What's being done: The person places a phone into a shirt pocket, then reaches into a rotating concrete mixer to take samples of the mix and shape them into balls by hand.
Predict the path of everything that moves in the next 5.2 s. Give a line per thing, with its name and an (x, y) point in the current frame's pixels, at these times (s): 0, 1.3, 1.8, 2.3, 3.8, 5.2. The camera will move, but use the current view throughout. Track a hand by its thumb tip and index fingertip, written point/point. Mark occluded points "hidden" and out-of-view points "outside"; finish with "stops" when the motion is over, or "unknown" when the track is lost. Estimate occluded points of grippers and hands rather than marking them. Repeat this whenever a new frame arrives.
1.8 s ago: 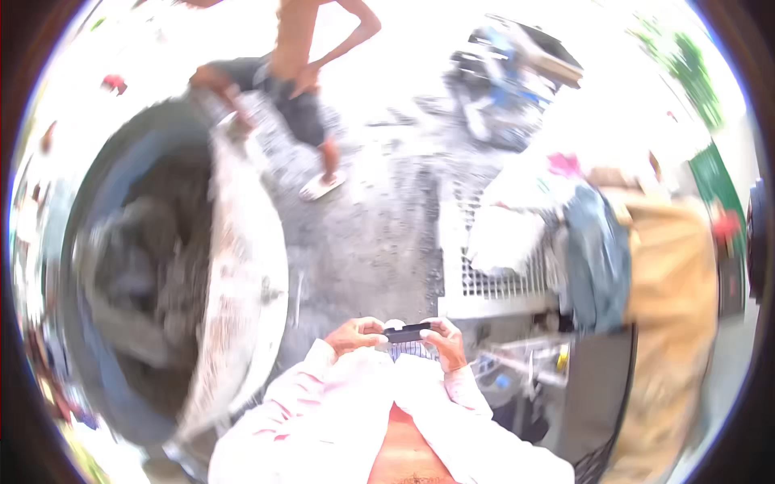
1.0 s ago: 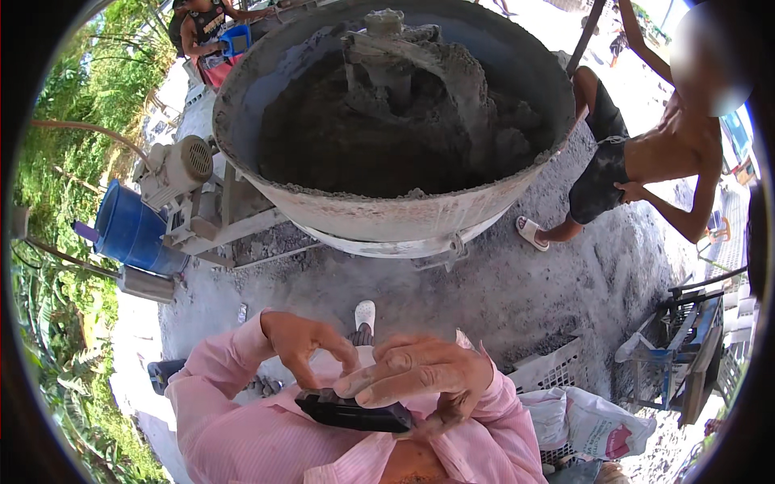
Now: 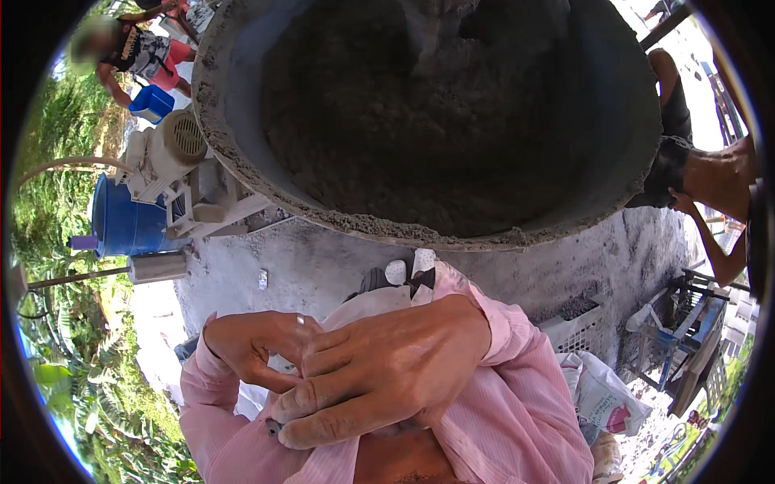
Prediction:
black phone: (277, 430) (229, 279) stops
left hand: (300, 393)/(315, 387) (253, 108)/(258, 105) (221, 86)/(222, 83) (219, 101)/(225, 95) (304, 74)/(306, 66) (399, 234)/(406, 233)
right hand: (376, 424)/(305, 431) (473, 198)/(483, 192) (488, 204)/(491, 202) (502, 207)/(494, 210) (480, 208)/(477, 212) (471, 188)/(477, 191)

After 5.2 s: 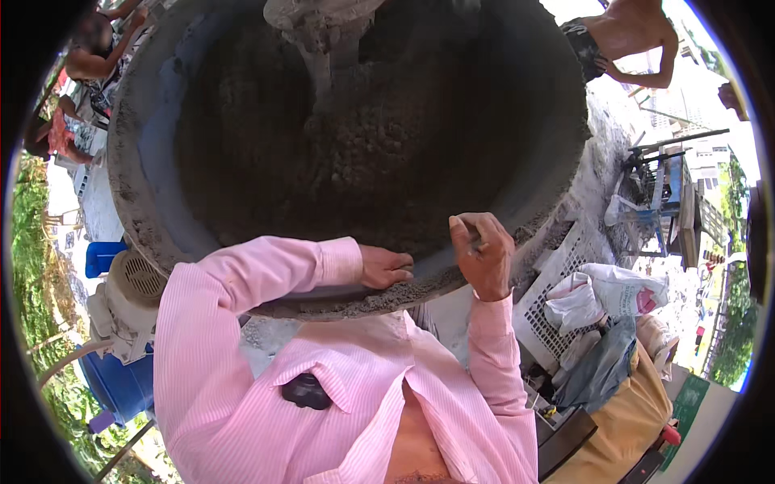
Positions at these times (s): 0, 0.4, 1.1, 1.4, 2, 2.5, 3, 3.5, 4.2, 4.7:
gray concrete lump: hidden (399, 234) (493, 293) hidden hidden hidden hidden hidden hidden hidden
left hand: (409, 277)/(409, 270) (390, 236)/(403, 232) (426, 245)/(422, 228) (438, 215)/(427, 201) (365, 254)/(355, 239) (224, 327)/(217, 312) (280, 250)/(267, 246) (234, 270)/(225, 249) (160, 284)/(158, 266) (207, 237)/(202, 234)
right hand: (465, 215)/(470, 215) (387, 254)/(393, 201) (497, 286)/(492, 281) (681, 364)/(684, 348) (512, 247)/(507, 249) (579, 187)/(574, 180) (527, 189)/(524, 180) (517, 190)/(516, 189) (310, 181)/(315, 171) (257, 221)/(254, 211)

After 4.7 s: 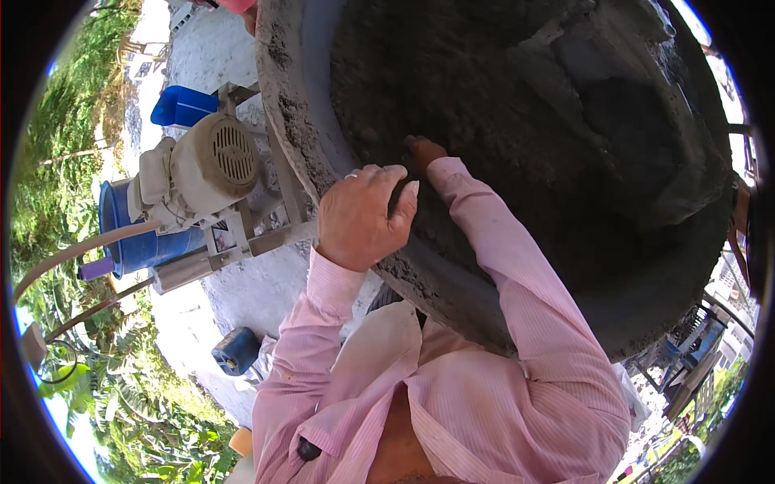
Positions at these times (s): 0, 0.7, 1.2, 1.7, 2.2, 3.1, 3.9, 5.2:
gray concrete ball: hidden hidden (507, 222) (498, 280) (507, 276) (502, 279) (540, 365) hidden
gray concrete ball: hidden hidden hidden hidden (560, 258) (563, 287) (558, 352) hidden
left hand: (408, 188)/(395, 176) (396, 190)/(383, 170) (512, 235)/(526, 191) (504, 287)/(512, 254) (518, 289)/(514, 255) (506, 304)/(512, 279) (560, 366)/(564, 345) (573, 385)/(574, 376)
right hand: (403, 160)/(402, 147) (394, 176)/(397, 168) (552, 196)/(545, 184) (528, 246)/(527, 234) (564, 271)/(553, 254) (562, 301)/(556, 272) (564, 355)/(555, 344) (487, 370)/(489, 368)

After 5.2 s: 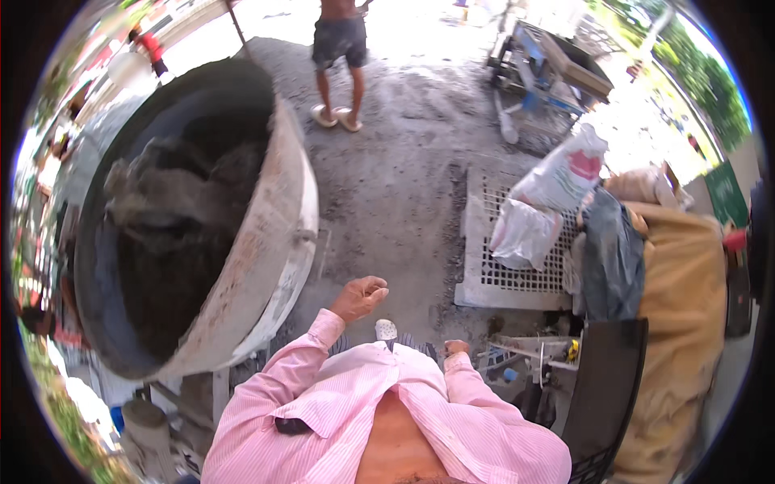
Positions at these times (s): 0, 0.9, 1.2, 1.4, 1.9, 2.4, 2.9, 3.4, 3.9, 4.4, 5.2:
gray concrete ball: hidden hidden hidden hidden hidden hidden hidden (175, 337) (192, 349) (196, 353) (136, 364)
left hand: (385, 292)/(383, 285) (134, 358)/(132, 349) (141, 355)/(139, 348) (140, 359)/(138, 353) (145, 361)/(144, 359) (154, 353)/(156, 358) (152, 348)/(155, 351) (157, 350)/(158, 350) (193, 348)/(197, 341) (196, 359)/(200, 348) (137, 358)/(127, 353)
right hand: (441, 354)/(444, 351) (306, 175)/(310, 175) (244, 157)/(250, 153) (203, 207)/(203, 202) (240, 284)/(238, 286) (234, 332)/(225, 337) (254, 327)/(252, 325) (181, 339)/(172, 334) (172, 289)/(172, 285) (215, 239)/(211, 232) (181, 247)/(176, 239)

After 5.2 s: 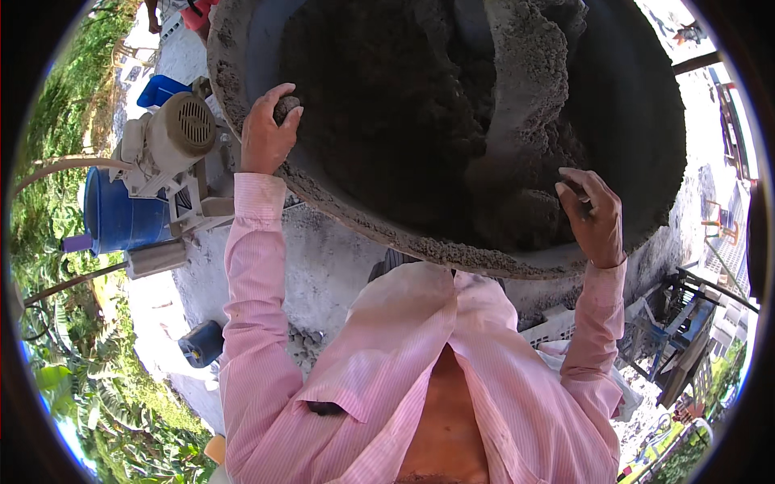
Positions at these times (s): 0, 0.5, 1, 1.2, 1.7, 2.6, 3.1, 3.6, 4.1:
gray concrete ball: (287, 110) (293, 117) (282, 118) (286, 118) (281, 120) (386, 186) (522, 269) (476, 300) (502, 260)
gray concrete ball: hidden hidden hidden hidden hidden (485, 212) (552, 269) (490, 296) (515, 256)
left hand: (298, 107)/(290, 84) (302, 114)/(297, 95) (294, 114)/(286, 96) (295, 115)/(288, 98) (289, 115)/(283, 98) (392, 206)/(401, 200) (534, 280)/(548, 238) (489, 297)/(491, 292) (523, 245)/(523, 252)
right hand: (564, 187)/(568, 170) (498, 159)/(494, 143) (455, 177)/(448, 173) (434, 198)/(428, 194) (439, 199)/(433, 201) (488, 204)/(479, 199) (560, 280)/(557, 254) (528, 308)/(516, 305) (496, 398)/(491, 393)

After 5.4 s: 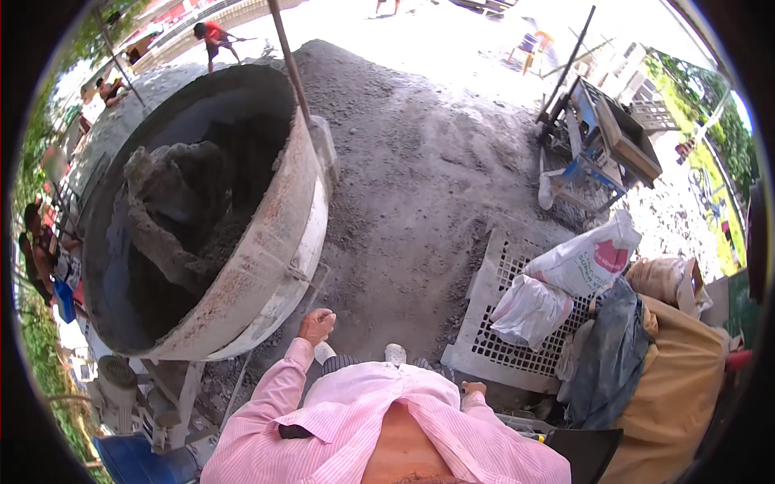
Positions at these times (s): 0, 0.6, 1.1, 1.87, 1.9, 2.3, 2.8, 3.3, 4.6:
left hand: (333, 315)/(332, 313) (152, 382)/(150, 374) (141, 338)/(138, 332) (201, 274)/(201, 269) (213, 267)/(213, 264) (291, 270)/(281, 269) (299, 271)/(289, 282) (303, 256)/(301, 261) (253, 191)/(248, 184)
right hand: (458, 388)/(468, 387) (330, 178)/(335, 176) (244, 196)/(252, 188) (249, 195)/(254, 195) (250, 194)/(254, 195) (375, 160)/(368, 169) (454, 244)/(463, 254) (431, 242)/(438, 246) (312, 170)/(306, 159)

